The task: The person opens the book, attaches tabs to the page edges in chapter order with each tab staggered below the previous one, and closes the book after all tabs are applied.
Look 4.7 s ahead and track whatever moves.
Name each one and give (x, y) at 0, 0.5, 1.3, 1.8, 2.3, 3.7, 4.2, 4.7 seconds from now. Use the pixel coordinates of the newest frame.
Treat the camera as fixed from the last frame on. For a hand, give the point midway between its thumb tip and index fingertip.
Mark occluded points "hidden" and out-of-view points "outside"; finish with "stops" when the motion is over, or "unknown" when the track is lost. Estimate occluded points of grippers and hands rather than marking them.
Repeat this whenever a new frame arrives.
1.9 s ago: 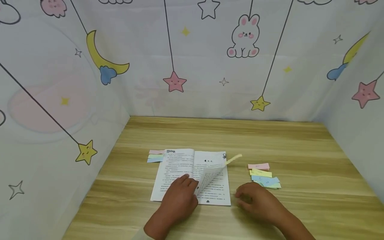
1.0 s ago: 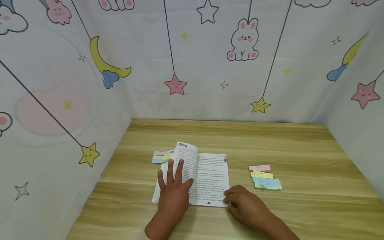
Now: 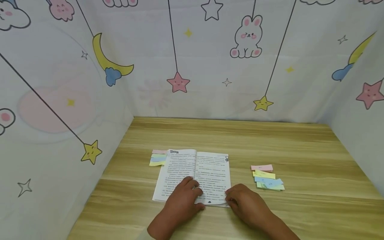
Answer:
left hand: (200, 199) (198, 191) (191, 189) (198, 199) (194, 179) (198, 197) (197, 184) (192, 175)
right hand: (224, 200) (223, 188) (222, 200) (223, 198) (220, 187) (220, 194) (220, 196) (216, 196)

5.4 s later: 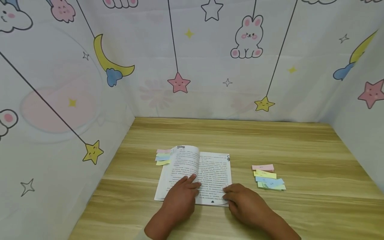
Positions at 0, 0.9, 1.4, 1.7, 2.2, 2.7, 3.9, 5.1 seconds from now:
left hand: (191, 193) (200, 197) (196, 178) (188, 172) (188, 181) (200, 198) (190, 184) (194, 177)
right hand: (222, 199) (221, 191) (220, 198) (221, 201) (223, 199) (222, 198) (223, 197) (222, 188)

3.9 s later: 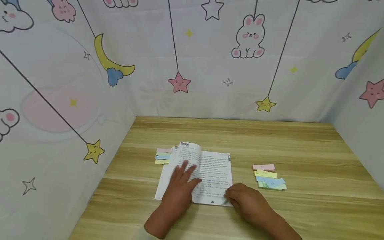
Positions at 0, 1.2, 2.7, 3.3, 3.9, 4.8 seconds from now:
left hand: (191, 183) (195, 176) (198, 193) stops
right hand: (223, 196) (223, 188) (225, 200) (247, 181) (264, 162) (262, 162)

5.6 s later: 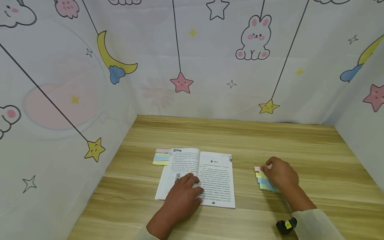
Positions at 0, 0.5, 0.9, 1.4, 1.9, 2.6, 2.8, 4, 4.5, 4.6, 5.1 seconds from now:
pink sticky tab: (263, 169) (262, 169) (261, 168) (261, 169) (265, 162) (241, 171) stops
right hand: (259, 165) (260, 169) (259, 166) (258, 166) (258, 160) (237, 170) (234, 170) (230, 174) stops

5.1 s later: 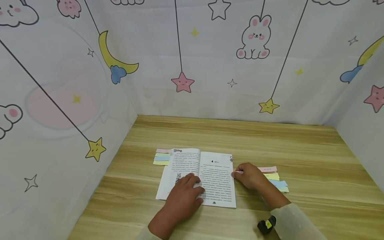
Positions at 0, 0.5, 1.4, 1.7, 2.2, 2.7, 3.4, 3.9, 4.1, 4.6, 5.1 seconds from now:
pink sticky tab: (240, 172) (240, 172) (239, 174) (162, 169) stops
left hand: (199, 194) (199, 193) (200, 194) (201, 197) (200, 193) (200, 182) (195, 189) (197, 193) (199, 195) (203, 195) (193, 172)
right hand: (230, 174) (231, 175) (232, 170) (238, 169) (245, 189) (227, 205) (224, 204) (225, 201) (225, 200) (223, 194) (223, 192)

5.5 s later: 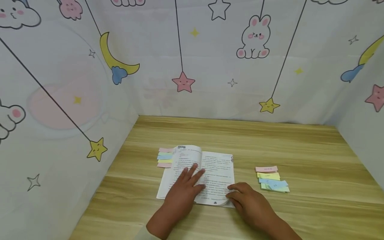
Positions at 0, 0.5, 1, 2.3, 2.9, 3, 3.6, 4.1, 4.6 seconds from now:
left hand: (195, 186) (202, 197) (195, 175) (201, 196) (194, 176) (195, 179) (200, 198) (200, 189) (200, 184)
right hand: (225, 198) (226, 198) (224, 189) (225, 194) (225, 192) (225, 194) (227, 198) (225, 190) (224, 198)

